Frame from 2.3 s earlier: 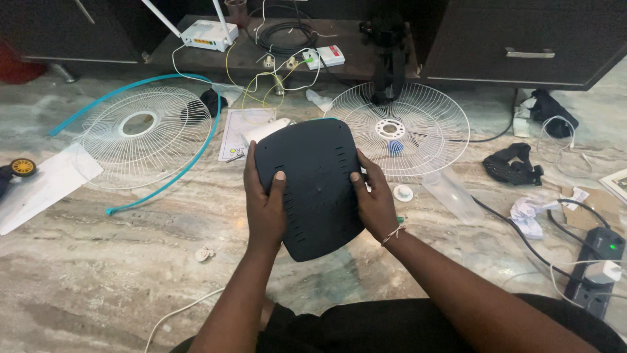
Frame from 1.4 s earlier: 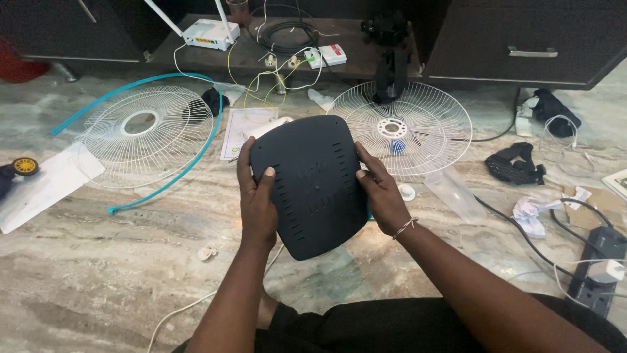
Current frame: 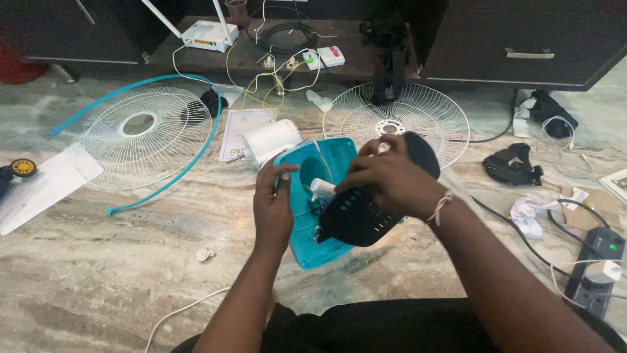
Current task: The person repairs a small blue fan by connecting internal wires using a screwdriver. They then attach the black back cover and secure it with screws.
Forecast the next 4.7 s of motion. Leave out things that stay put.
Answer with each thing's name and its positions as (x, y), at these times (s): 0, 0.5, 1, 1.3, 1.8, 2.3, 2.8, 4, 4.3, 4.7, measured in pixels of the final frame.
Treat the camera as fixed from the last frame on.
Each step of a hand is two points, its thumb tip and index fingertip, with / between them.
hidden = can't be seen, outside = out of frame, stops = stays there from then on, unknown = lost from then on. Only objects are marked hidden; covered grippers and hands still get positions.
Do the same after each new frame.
black vented base cover: (370, 208) (340, 217) (335, 218) (337, 196) (333, 206) (334, 211) (332, 211) (316, 199) (297, 181) (293, 177)
blue fan body with white motor: (306, 184) (297, 171) (299, 170) (296, 166) (294, 165) (293, 167) (288, 163) (269, 156) (240, 157) (235, 153)
left hand: (289, 172)/(294, 161) (328, 188)/(320, 169) (329, 192)/(323, 179) (312, 183)/(308, 171) (312, 186)/(296, 153) (323, 192)/(288, 153) (320, 185)/(296, 152) (305, 198)/(276, 181) (282, 181)/(262, 171) (276, 176)/(262, 170)
right hand: (370, 192)/(341, 192) (325, 210)/(316, 203) (334, 191)/(340, 171) (370, 178)/(378, 184) (367, 175)/(361, 164) (367, 177)/(361, 169) (362, 176)/(360, 167) (355, 157)/(339, 161) (341, 207)/(327, 206) (338, 205)/(327, 200)

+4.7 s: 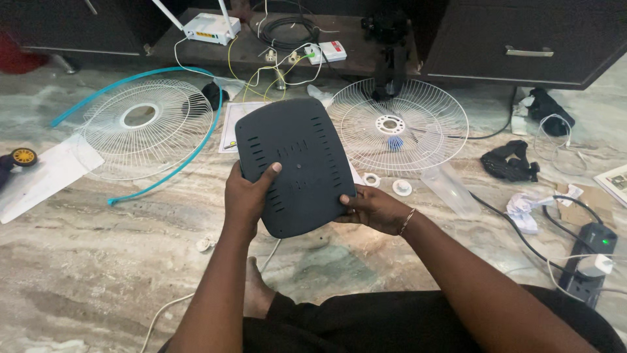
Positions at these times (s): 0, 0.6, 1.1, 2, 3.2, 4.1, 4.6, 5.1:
black vented base cover: (296, 168) (309, 173) (333, 195) (333, 206) (334, 203) (340, 191) stops
blue fan body with white motor: (238, 143) (257, 141) (288, 163) (290, 166) (294, 161) stops
green screwdriver: (386, 205) (386, 205) (386, 205) (386, 205) (386, 205) (386, 205) (373, 203) (418, 224)
left hand: (279, 166)/(265, 160) (297, 173)/(280, 165) (323, 198)/(302, 188) (316, 187)/(298, 151) (319, 181)/(321, 157) (321, 178)/(323, 159) (321, 179)/(322, 160) (316, 179)/(317, 158)
right hand: (340, 196)/(328, 192) (414, 223)/(411, 219) (387, 207)/(392, 199) (326, 171)/(327, 165) (327, 165)/(328, 168) (397, 208)/(392, 192) (389, 206)/(387, 200) (396, 179)/(402, 176)

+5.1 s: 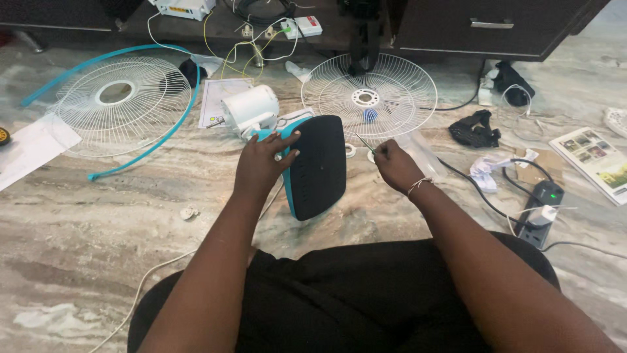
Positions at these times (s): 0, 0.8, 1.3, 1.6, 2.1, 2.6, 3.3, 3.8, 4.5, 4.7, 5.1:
green screwdriver: (372, 150) (335, 143) (326, 138) (326, 141) (325, 141) (324, 138) (319, 132) (317, 130) stops
left hand: (297, 153)/(298, 132) (303, 163)/(301, 139) (301, 154)/(302, 131) (303, 153)/(302, 128) (300, 153)/(301, 132) (301, 157)/(298, 127) (303, 155)/(290, 138) (300, 156)/(288, 141) (300, 154)/(289, 136) stops
right hand: (375, 155)/(381, 153) (336, 152)/(341, 141) (330, 149)/(334, 143) (332, 149)/(335, 145) (332, 147)/(333, 147) (332, 144)/(335, 138) (331, 143)/(342, 133) (329, 142)/(340, 130) (325, 130)/(333, 129) (325, 140)/(333, 131) (330, 132)/(336, 128)

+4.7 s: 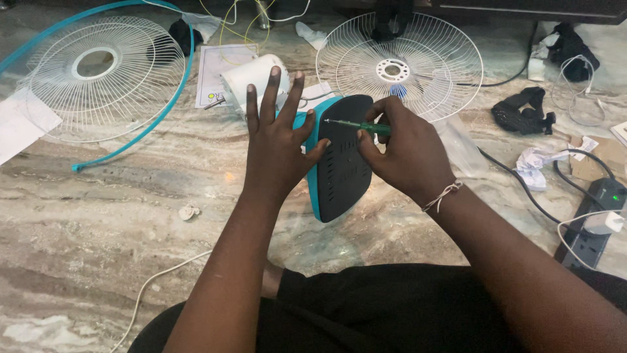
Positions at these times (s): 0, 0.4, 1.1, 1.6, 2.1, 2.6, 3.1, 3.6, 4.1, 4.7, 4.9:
right hand: (361, 132)/(370, 120) (368, 122)/(374, 116) (369, 121)/(376, 120) (356, 125)/(368, 121) (357, 125)/(369, 123) (362, 134)/(372, 114) (359, 125)/(365, 119) (362, 132)/(367, 121) (360, 129)/(368, 120) stops

